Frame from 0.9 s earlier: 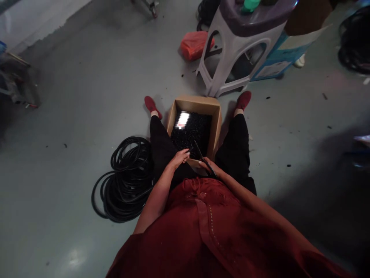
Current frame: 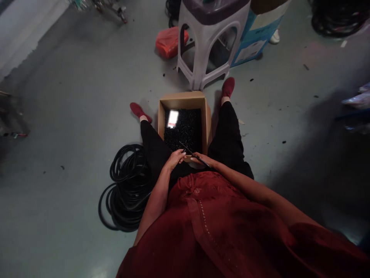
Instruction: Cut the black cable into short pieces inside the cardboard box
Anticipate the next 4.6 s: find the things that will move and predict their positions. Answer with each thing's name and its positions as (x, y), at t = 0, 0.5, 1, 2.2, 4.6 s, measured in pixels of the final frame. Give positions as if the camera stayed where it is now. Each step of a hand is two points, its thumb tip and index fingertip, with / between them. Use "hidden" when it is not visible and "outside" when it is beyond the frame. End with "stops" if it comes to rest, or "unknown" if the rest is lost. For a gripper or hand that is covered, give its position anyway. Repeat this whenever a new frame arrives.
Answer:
long black cable: (184, 151) (183, 150) (184, 151) (183, 151) (192, 157)
left hand: (187, 153)/(187, 152) (185, 152)/(185, 151) (186, 152)/(185, 153) (186, 151)/(185, 153) (194, 159)/(194, 161)

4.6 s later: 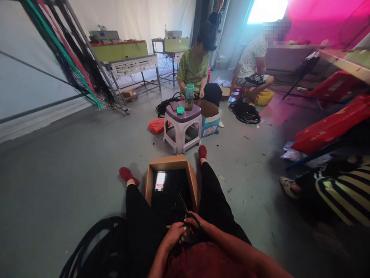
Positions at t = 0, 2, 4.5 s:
long black cable: (184, 225) (173, 213) (174, 222)
left hand: (187, 229)/(187, 232) (174, 218)/(172, 211) (175, 218)/(178, 221)

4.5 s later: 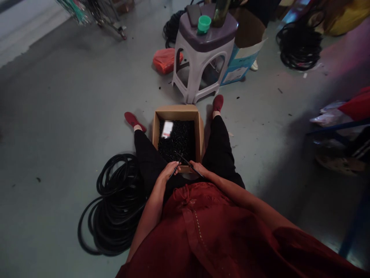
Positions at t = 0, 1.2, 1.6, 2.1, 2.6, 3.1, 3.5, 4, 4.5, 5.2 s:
black-handled scissors: (189, 164) (194, 159) (195, 160) (196, 159) (200, 158) (198, 159) (190, 164) stops
long black cable: (178, 164) (177, 162) (185, 165) (187, 168) (188, 164) (177, 157) (175, 157) (178, 160) stops
left hand: (179, 162)/(181, 164) (180, 163)/(180, 165) (186, 168)/(187, 170) (189, 174)/(189, 170) (187, 169)/(188, 164) (176, 161)/(178, 157) (174, 161)/(176, 157) (177, 163)/(179, 159) unknown
right hand: (191, 169)/(188, 167) (189, 162)/(193, 163) (189, 161)/(191, 162) (190, 164)/(192, 159) (193, 159)/(194, 155) (191, 161)/(194, 160) (186, 171)/(187, 166) (186, 172)/(187, 167) (187, 170)/(188, 168) (190, 170)/(189, 166)

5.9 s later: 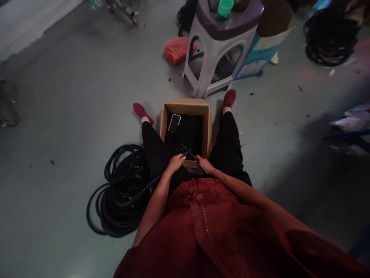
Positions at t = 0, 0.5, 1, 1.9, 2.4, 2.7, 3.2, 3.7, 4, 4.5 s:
black-handled scissors: (194, 157) (194, 156) (195, 157) (194, 160) (194, 160) (194, 159) (194, 159) (196, 158) (201, 155) (205, 153)
long black cable: (184, 155) (185, 155) (180, 150) (184, 154) (186, 155) (186, 155) (185, 155) (184, 155) (189, 157) (194, 160)
left hand: (185, 157)/(186, 157) (184, 158)/(186, 158) (180, 154)/(180, 150) (184, 157)/(185, 153) (185, 159)/(186, 155) (185, 158)/(186, 155) (185, 158)/(187, 156) (184, 158)/(185, 154) (188, 162)/(189, 156) (194, 165)/(192, 154)
right hand: (197, 164)/(195, 161) (196, 164)/(195, 160) (194, 162)/(194, 162) (191, 166)/(192, 163) (192, 165)/(192, 164) (193, 166)/(193, 164) (194, 165)/(194, 164) (194, 163)/(196, 162) (195, 159)/(197, 157) (197, 157)/(200, 154)

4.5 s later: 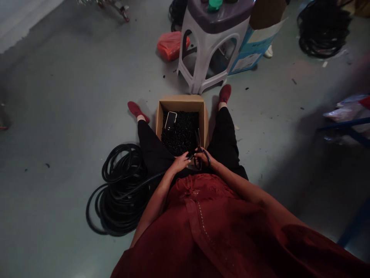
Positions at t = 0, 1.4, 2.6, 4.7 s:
black-handled scissors: (201, 150) (195, 151) (191, 156) hidden
long black cable: (190, 157) (175, 146) (181, 151) (181, 152)
left hand: (190, 161)/(189, 151) (173, 151)/(174, 147) (179, 155)/(182, 151) (180, 156)/(181, 154)
right hand: (194, 154)/(196, 150) (191, 156)/(193, 155) (188, 162)/(189, 159) unknown

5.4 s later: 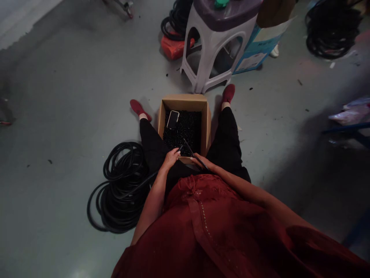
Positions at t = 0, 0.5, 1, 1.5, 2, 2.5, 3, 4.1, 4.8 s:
black-handled scissors: (194, 155) (192, 157) (191, 158) (191, 157) (191, 157) (192, 157) (200, 151) (202, 154) (224, 160)
long black cable: (180, 149) (181, 150) (183, 152) (184, 153) (184, 153) (183, 153) (182, 153) (190, 165) (207, 166)
left hand: (179, 152)/(181, 149) (181, 153)/(182, 150) (183, 155)/(184, 151) (184, 156)/(185, 152) (184, 155)/(185, 153) (183, 155)/(185, 154) (182, 156)/(184, 153) (193, 180)/(193, 173) (207, 176)/(206, 164)
right hand: (192, 159)/(191, 159) (189, 162)/(190, 159) (189, 162)/(189, 159) (190, 162)/(190, 160) (192, 162)/(192, 161) (192, 162)/(192, 161) (195, 153)/(197, 155) (195, 158)/(197, 156) (215, 166)/(212, 155)

